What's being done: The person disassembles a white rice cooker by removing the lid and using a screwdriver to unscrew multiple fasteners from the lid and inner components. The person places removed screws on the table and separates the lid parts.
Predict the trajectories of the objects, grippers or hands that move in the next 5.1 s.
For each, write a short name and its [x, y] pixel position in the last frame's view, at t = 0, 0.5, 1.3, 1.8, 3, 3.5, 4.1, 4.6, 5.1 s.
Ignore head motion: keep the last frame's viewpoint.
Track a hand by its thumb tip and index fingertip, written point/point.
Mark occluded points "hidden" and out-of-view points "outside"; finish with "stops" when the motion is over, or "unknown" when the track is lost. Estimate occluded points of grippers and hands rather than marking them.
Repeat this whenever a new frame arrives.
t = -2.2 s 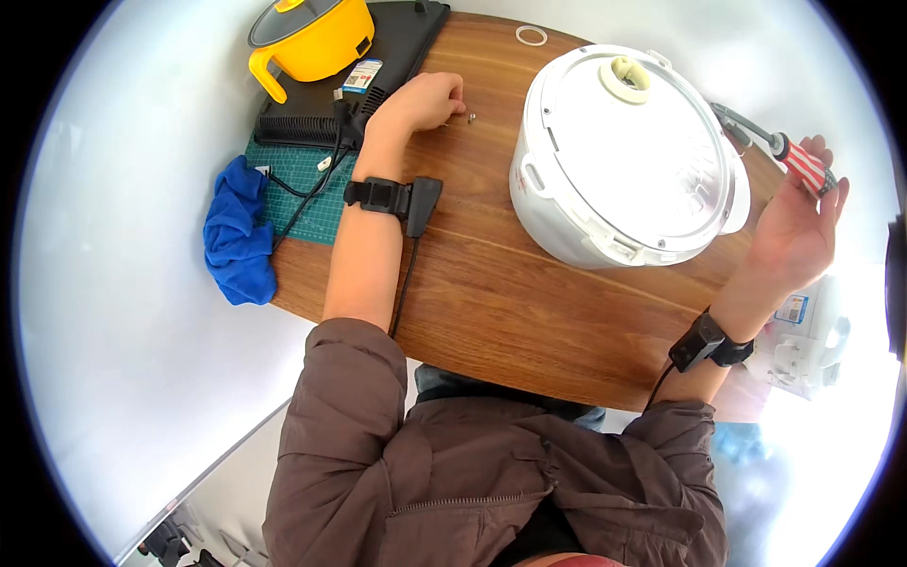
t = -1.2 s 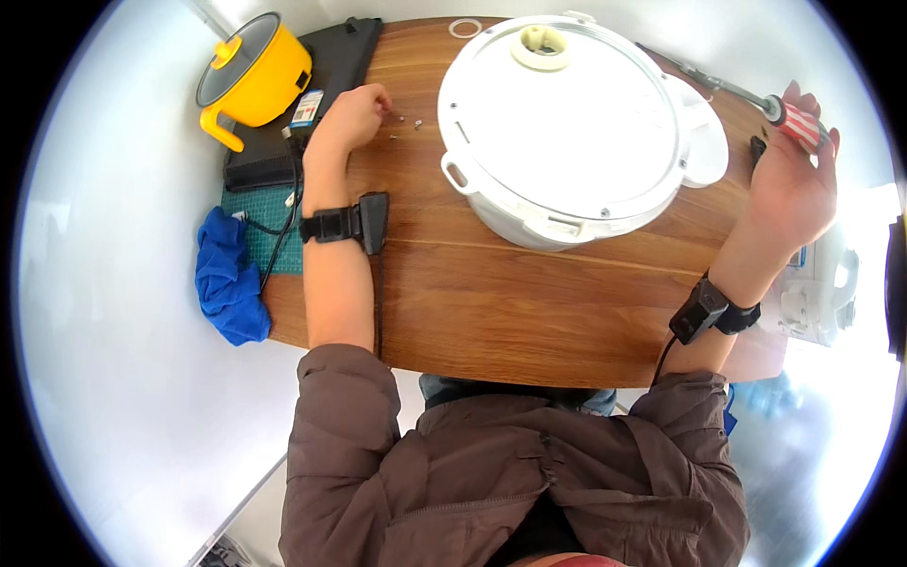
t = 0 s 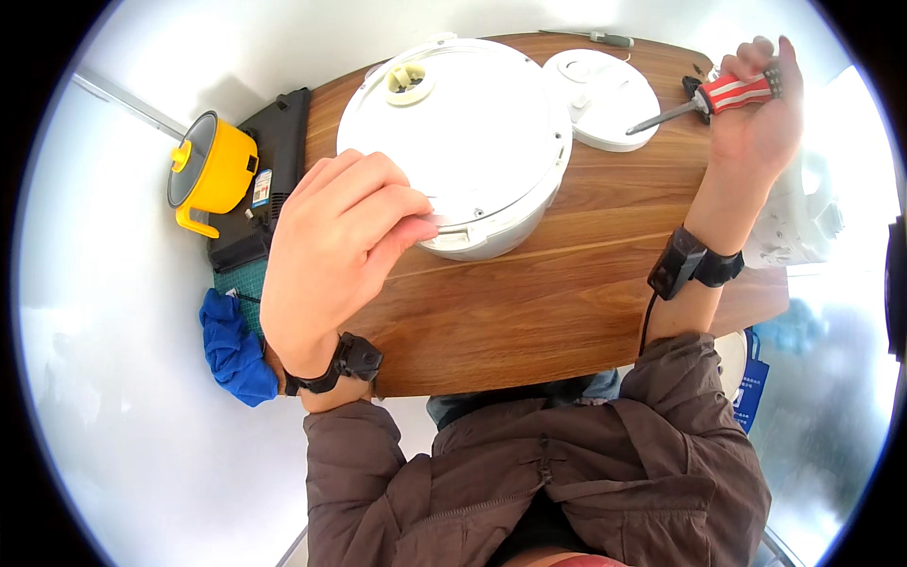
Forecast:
stars-and-stripes screwdriver: [713, 96] [699, 117] [683, 140] [671, 123] [641, 150] [621, 169] [606, 206] hidden hidden
white plastic outer lid: [602, 99] [614, 110] [669, 50] [664, 57] [661, 56] [658, 56] [648, 67] [644, 82] [631, 100]
small metal screw: [345, 173] [345, 173] [345, 173] hidden hidden hidden hidden hidden [562, 131]
left hand: [426, 227]/[412, 212] [305, 166]/[302, 147] [333, 169]/[337, 158] [348, 171]/[348, 166] [316, 128]/[315, 121] [301, 121]/[299, 118] [364, 157]/[348, 138] [509, 168]/[517, 141] [525, 146]/[539, 124]
right hand: [776, 53]/[767, 40] [612, 81]/[591, 72] [703, 44]/[696, 35] [696, 70]/[677, 62] [706, 90]/[685, 76] [701, 95]/[679, 77] [703, 120]/[680, 94] [700, 127]/[676, 96] [692, 131]/[670, 96]

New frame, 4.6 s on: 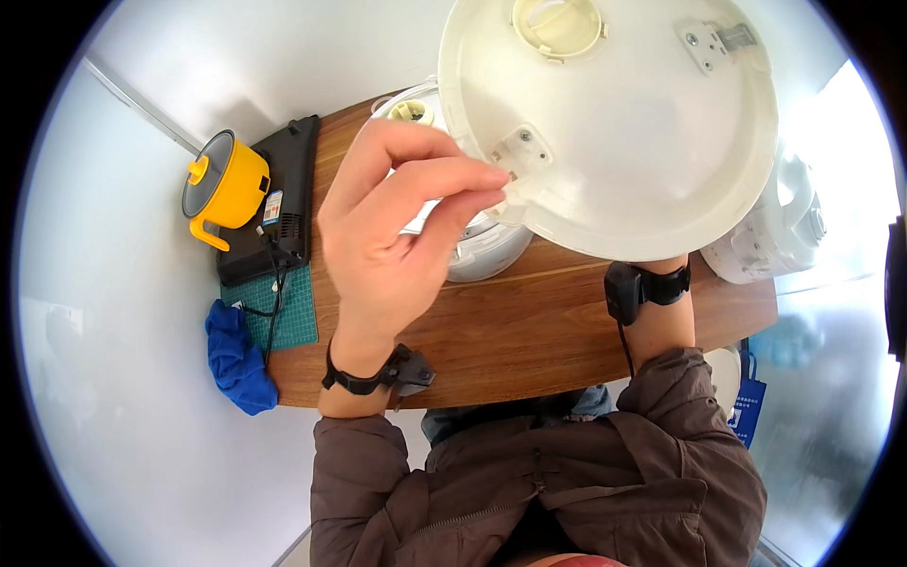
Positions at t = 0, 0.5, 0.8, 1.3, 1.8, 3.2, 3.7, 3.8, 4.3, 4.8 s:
stars-and-stripes screwdriver: hidden hidden hidden hidden hidden [616, 143] [554, 143] [551, 143] [468, 170] [399, 102]
white plastic outer lid: [609, 113] [595, 130] [594, 136] [595, 144] [605, 139] [387, 37] [413, 43] [416, 45] [360, 47] [252, 71]
small metal screw: hidden [522, 163] [513, 162] [498, 160] [516, 176] [379, 105] [403, 108] [405, 109] [332, 114] [268, 114]
left hand: [485, 195]/[487, 172] [500, 177]/[509, 158] [499, 170]/[500, 151] [501, 175]/[490, 128] [521, 180]/[477, 98] [368, 112]/[334, 80] [392, 121]/[357, 82] [395, 122]/[359, 82] [366, 123]/[322, 92] [277, 126]/[243, 122]
right hand: [667, 151]/[646, 123] [659, 154]/[640, 124] [653, 155]/[634, 124] [642, 149]/[626, 115] [629, 127]/[616, 91] [781, 316]/[840, 306] [707, 347]/[793, 352] [702, 348]/[790, 355] [561, 383]/[650, 420] [486, 139]/[515, 42]

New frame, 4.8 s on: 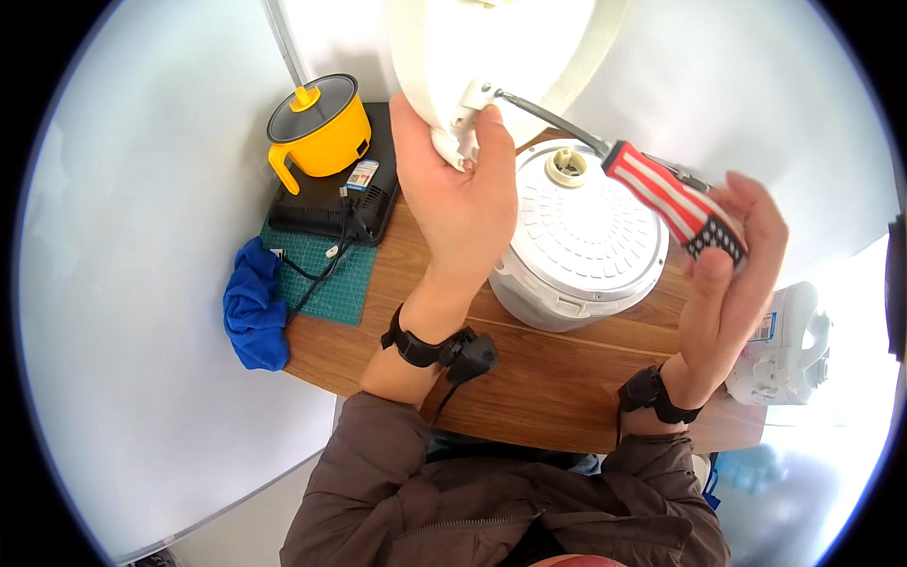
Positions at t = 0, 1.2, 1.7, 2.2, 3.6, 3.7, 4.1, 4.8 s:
stars-and-stripes screwdriver: [631, 167] [592, 152] [598, 151] [586, 147] [782, 195] [785, 198] [788, 206] [783, 198]
white plastic outer lid: [499, 43] [473, 38] [480, 42] [459, 35] [614, 101] [613, 101] [616, 106] [612, 91]
small metal screw: [499, 94] [470, 81] [478, 86] [465, 79] [547, 140] stops
left hand: [492, 109]/[458, 82] [467, 97]/[431, 73] [469, 103]/[420, 69] [463, 98]/[409, 65] [524, 122]/[504, 81] [522, 117]/[504, 81] [482, 110]/[500, 72] [512, 136]/[488, 79]
right hand: [687, 235]/[731, 181] [642, 195]/[659, 169] [644, 203]/[675, 170] [638, 198]/[670, 158] [729, 184]/[741, 155] [728, 184]/[743, 155] [735, 188]/[750, 160] [723, 189]/[737, 155]

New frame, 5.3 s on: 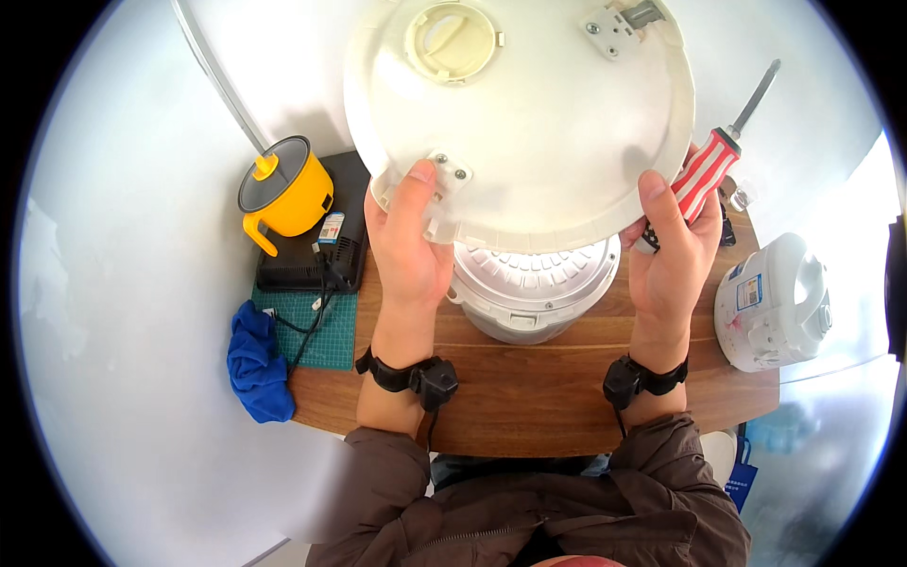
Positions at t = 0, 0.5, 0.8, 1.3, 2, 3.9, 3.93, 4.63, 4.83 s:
stars-and-stripes screwdriver: [711, 159] [774, 181] [772, 183] [735, 246] [712, 256] [672, 297] [672, 297] hidden hidden
white plastic outer lid: [520, 113] [672, 82] [660, 125] [656, 215] [653, 239] [623, 274] stops
round metal inner lid plate: [534, 269] [534, 269] [534, 269] [534, 269] [534, 269] [522, 239] [524, 239] [525, 226] [520, 206]
left hand: [419, 169]/[421, 131] [290, 160]/[307, 143] [403, 217]/[400, 206] [415, 239]/[411, 231] [423, 201]/[424, 190] [451, 186]/[451, 163] [452, 184]/[451, 162] [452, 171]/[456, 170] [431, 152]/[448, 150]
right hand: [648, 169]/[659, 133] [748, 160]/[753, 167] [736, 176]/[750, 171] [710, 246]/[718, 240] [699, 259]/[695, 265] [700, 283]/[716, 258] [689, 284]/[705, 257] [590, 290]/[586, 276] [609, 246]/[598, 230]

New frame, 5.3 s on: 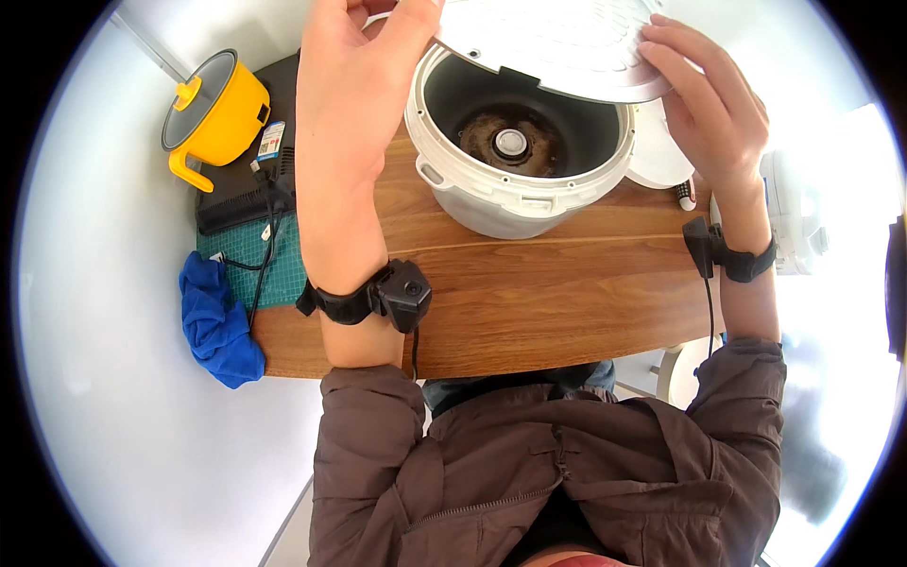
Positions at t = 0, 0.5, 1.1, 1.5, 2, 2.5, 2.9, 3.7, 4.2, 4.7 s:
round metal inner lid plate: [550, 28] [551, 27] [528, 103] stops
left hand: outside [409, 2]/[413, 16] [423, 82]/[415, 59] [437, 145]/[433, 54] [433, 130]/[429, 50] [431, 134]/[433, 53] [430, 134]/[434, 49] [425, 130]/[432, 52] [436, 126]/[432, 54] [361, 120]/[352, 91]
right hand: [666, 57]/[642, 34] [671, 63]/[648, 40] [628, 107]/[629, 92] [629, 108]/[619, 92] [629, 116]/[608, 91] [632, 124]/[609, 97] [631, 121]/[608, 95] [645, 151]/[613, 93] [643, 157]/[647, 78] [679, 142]/[678, 88]

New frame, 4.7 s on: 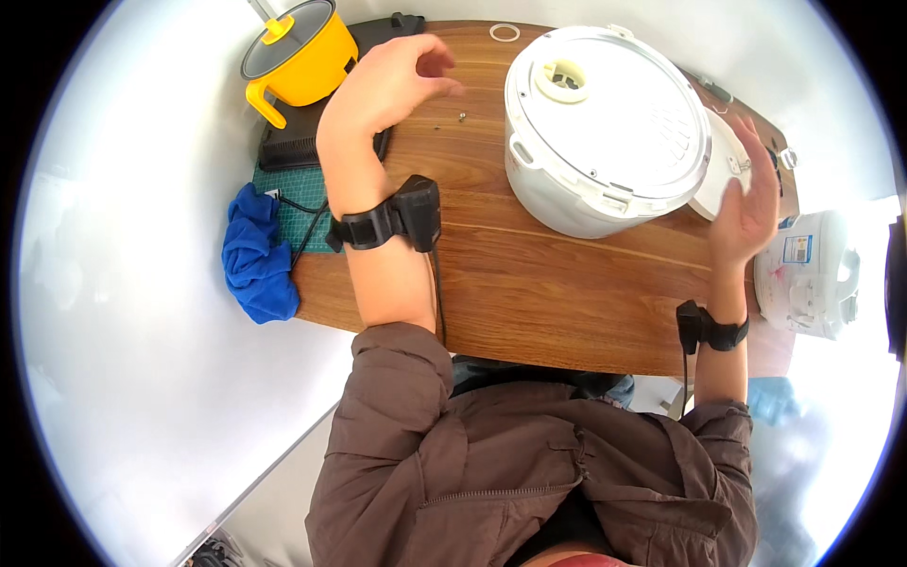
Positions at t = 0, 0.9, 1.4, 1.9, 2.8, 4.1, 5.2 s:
stars-and-stripes screwdriver: hidden [737, 228] [814, 198] [727, 108] [745, 114] outside outside
small metal screw: [462, 116] [471, 52] [477, 15] outside [613, 27] [532, 75] [491, 84]
left hand: [451, 91]/[447, 63] [462, 113]/[464, 106] [464, 20]/[472, 9] outside [583, 26]/outside [530, 82]/[555, 29] [537, 66]/[555, 35]
right hand: [741, 182]/[750, 131] [730, 230]/[747, 211] [812, 238]/[825, 227] [767, 183]/[790, 153] [793, 192]/[842, 152] unknown

